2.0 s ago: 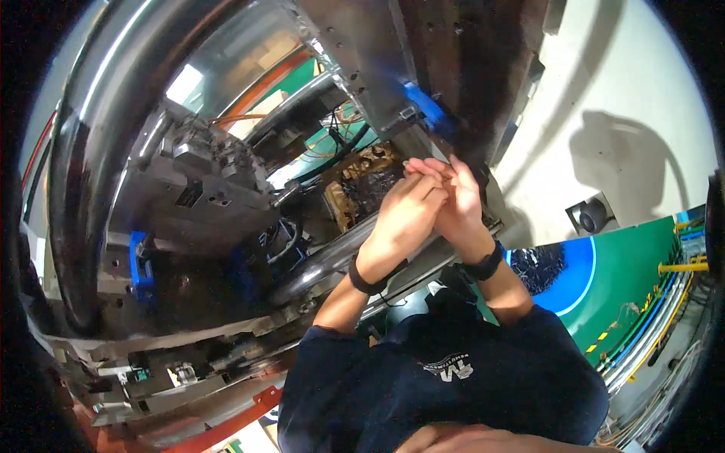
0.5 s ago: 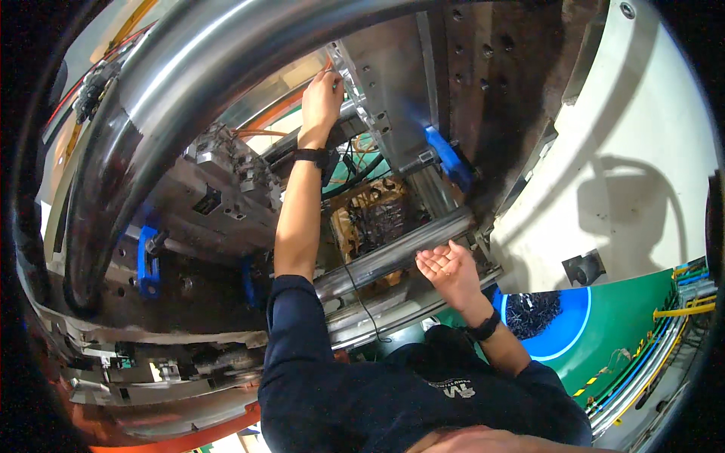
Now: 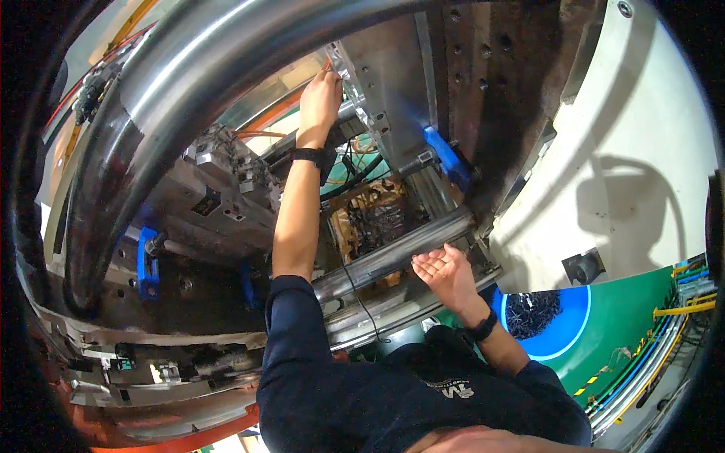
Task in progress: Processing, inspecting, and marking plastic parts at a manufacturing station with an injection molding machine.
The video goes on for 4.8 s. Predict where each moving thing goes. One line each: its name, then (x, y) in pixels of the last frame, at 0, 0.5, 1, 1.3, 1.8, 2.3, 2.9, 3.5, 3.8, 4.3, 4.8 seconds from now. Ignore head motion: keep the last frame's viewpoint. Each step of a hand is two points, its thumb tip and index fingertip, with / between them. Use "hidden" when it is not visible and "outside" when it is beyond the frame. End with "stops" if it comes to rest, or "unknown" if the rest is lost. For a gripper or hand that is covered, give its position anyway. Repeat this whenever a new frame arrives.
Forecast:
orange sliding machine door with window and black handle: (181, 437) (181, 437) (181, 437) (181, 437) (181, 437) (181, 437) (181, 437) (181, 437) (181, 437) (181, 437) (269, 397)
left hand: (340, 82)/(338, 78) (340, 81)/(338, 79) (344, 97)/(342, 79) (341, 127)/(341, 124) (443, 246)/(444, 241) (418, 214)/(419, 211) (348, 93)/(349, 95) (356, 99)/(355, 92) (355, 109)/(350, 98) (375, 367)/(373, 360) (336, 446)/(336, 446)
right hand: (447, 243)/(437, 256) (445, 245)/(434, 256) (437, 247)/(426, 258) (444, 232)/(430, 240) (462, 202)/(439, 205) (458, 201)/(442, 206) (447, 223)/(437, 232) (447, 232)/(438, 242) (440, 236)/(432, 246) (372, 335)/(370, 342) (324, 392)/(317, 384)

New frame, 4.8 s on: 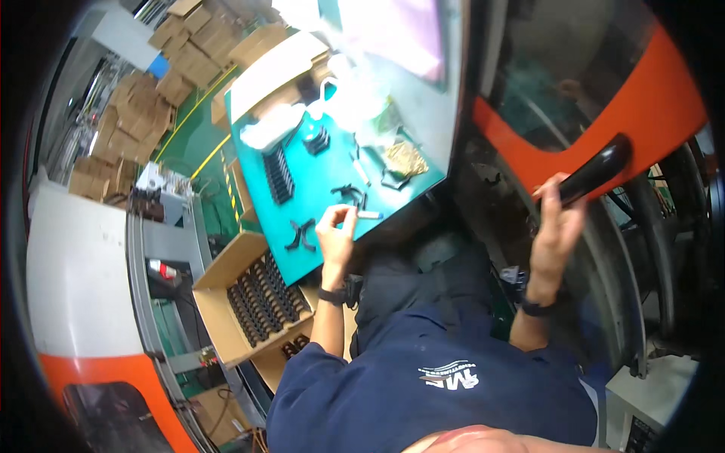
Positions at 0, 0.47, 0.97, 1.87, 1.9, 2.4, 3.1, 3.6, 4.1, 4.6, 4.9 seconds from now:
orange sliding machine door with window and black handle: (583, 91) (590, 181) (617, 218) (606, 213) stops
black curved plastic clamp: (346, 191) (346, 191) (346, 191) (346, 191) (346, 191) (346, 191) (344, 194) (348, 194) (317, 218) (349, 244) (369, 272)
trimming knife with tape-wrapped handle: (366, 214) (366, 214) (366, 214) (366, 214) (366, 214) (366, 214) (366, 214) (366, 214) (350, 212) (362, 237) (383, 254)
left hand: (354, 210)/(352, 211) (334, 238)/(331, 240) (338, 241)/(335, 243) (364, 206)/(354, 200) (365, 206)/(355, 200) (359, 213)/(353, 206) (352, 210)/(348, 204) (357, 209)/(353, 204) (324, 231)/(321, 228) (340, 271)/(335, 262) (353, 282)/(354, 272)
right hand: (551, 187)/(556, 174) (624, 283)/(629, 270) (649, 361)/(643, 356) (627, 401)/(633, 396) (619, 363)/(623, 354) (361, 167)/(370, 165) (365, 156)/(369, 151) (373, 148)/(377, 143) (361, 212)/(357, 204) (363, 215)/(361, 220) (373, 258)/(374, 245)

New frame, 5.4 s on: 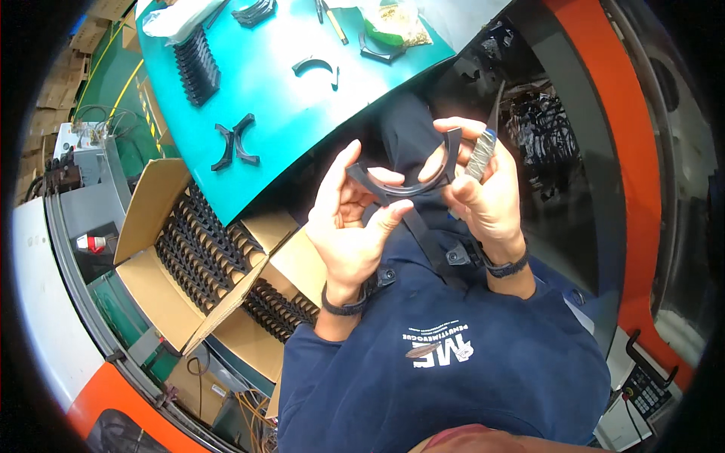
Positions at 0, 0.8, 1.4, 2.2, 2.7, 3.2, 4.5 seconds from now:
black curved plastic clamp: (410, 190) (408, 186) (415, 192) (419, 176) (427, 173) (401, 179) (391, 156)
trimming knife with tape-wrapped handle: (481, 153) (483, 157) (484, 162) (509, 193) (499, 173) (454, 179) (435, 156)
left hand: (411, 204)/(353, 141) (411, 200)/(349, 140) (361, 172)/(371, 153) (404, 192)/(365, 138) (411, 199)/(369, 161) (395, 178)/(373, 140) (400, 190)/(387, 172)
right hand: (449, 179)/(437, 121) (444, 158)/(437, 124) (450, 163)/(441, 131) (451, 195)/(457, 159) (469, 177)/(452, 143) (417, 197)/(402, 170) (415, 151)/(402, 149)

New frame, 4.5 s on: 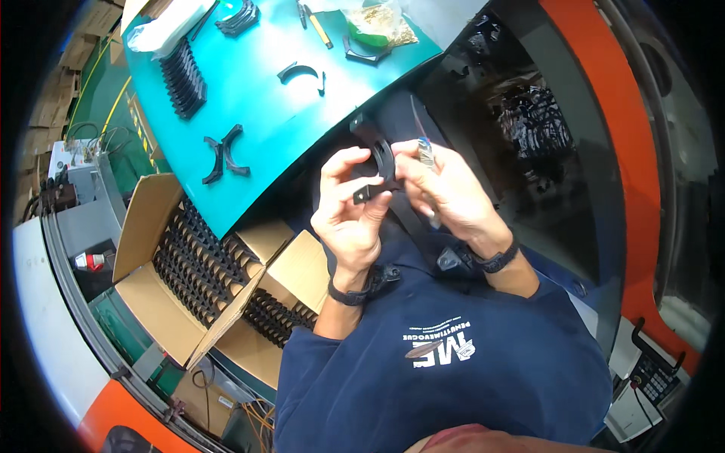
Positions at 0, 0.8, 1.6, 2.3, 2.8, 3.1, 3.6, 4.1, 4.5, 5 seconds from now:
black curved plastic clamp: (381, 162) (332, 204) (388, 186) (345, 197) (339, 188) (339, 186) (333, 185) (293, 180) (249, 53) (240, 20)
trimming knife with tape-wrapped handle: (427, 159) (428, 158) (449, 159) (395, 185) (389, 185) (388, 185) (387, 184) (429, 175) (432, 169) (447, 155)
left hand: (392, 196)/(378, 179) (350, 197)/(357, 173) (413, 199)/(398, 179) (363, 196)/(369, 188) (351, 191)/(364, 189) (348, 190)/(363, 190) (341, 184)/(361, 192) (283, 167)/(323, 175) (261, 60)/(256, 57) (248, 35)/(240, 26)
right hand: (406, 155)/(393, 153) (408, 172)/(415, 132) (400, 167)/(394, 156) (387, 199)/(399, 159) (378, 196)/(392, 166) (379, 196)/(391, 168) (376, 195)/(390, 169) (428, 180)/(437, 168) (432, 174)/(436, 164) (440, 156)/(444, 147)

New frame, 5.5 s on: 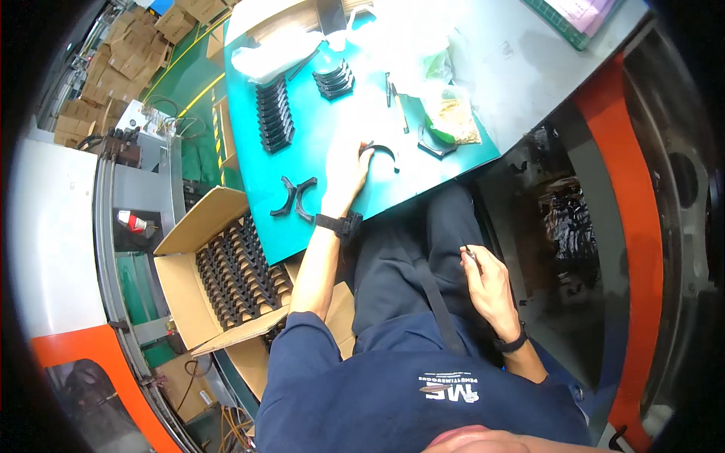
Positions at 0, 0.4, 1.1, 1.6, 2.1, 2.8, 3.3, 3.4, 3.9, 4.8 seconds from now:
black curved plastic clamp: (382, 148) (437, 266) (440, 265) (430, 276) (429, 278) (419, 287) (412, 273) (414, 272) (438, 255) (406, 251)
trimming knife with tape-wrapped handle: (471, 257) (478, 261) (493, 255) (500, 264) (497, 267) (467, 281) (470, 286) (467, 288) (460, 293) (460, 294)
left hand: (369, 149)/(363, 143) (428, 250)/(437, 243) (444, 277)/(406, 237) (427, 287)/(392, 236) (422, 286)/(388, 234) (406, 267)/(406, 243) (416, 283)/(410, 243) (415, 278)/(412, 241) (388, 254)/(422, 243) (418, 256)/(428, 247)
right hand: (468, 257)/(466, 251) (452, 264)/(452, 256) (475, 241)/(468, 240) (480, 254)/(461, 251) (473, 261)/(459, 252) (440, 293)/(427, 282) (430, 292)/(434, 268) (429, 292)/(431, 270) (462, 254)/(442, 261) (433, 278)/(439, 264)

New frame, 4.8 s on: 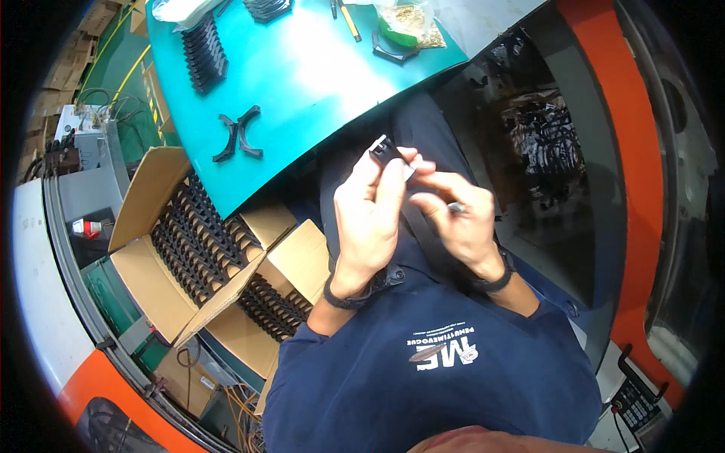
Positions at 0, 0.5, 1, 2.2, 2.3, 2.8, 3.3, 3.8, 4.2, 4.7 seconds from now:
black curved plastic clamp: (386, 155) (377, 191) (373, 196) (360, 195) (357, 194) (354, 178) (346, 94) (288, 23) (278, 21) (280, 13)
trimming knife with tape-wrapped handle: (453, 207) (449, 177) (443, 179) (450, 174) (451, 174) (463, 178) (465, 174) (464, 162) (459, 166) (448, 177)
left hand: (399, 165)/(408, 153) (396, 191)/(396, 174) (401, 192)/(389, 179) (382, 177)/(388, 188) (380, 176)/(386, 187) (372, 168)/(374, 165) (347, 109)/(345, 88) (298, 31)/(297, 21) (254, 47)/(243, 36) (284, 20)/(280, 19)
right hand: (417, 192)/(422, 174) (434, 190)/(452, 158) (432, 191)/(448, 159) (432, 182)/(450, 159) (436, 182)/(453, 159) (456, 182)/(467, 168) (463, 174)/(469, 165) (459, 162)/(464, 152) (453, 167)/(459, 158) (442, 176)/(445, 168)

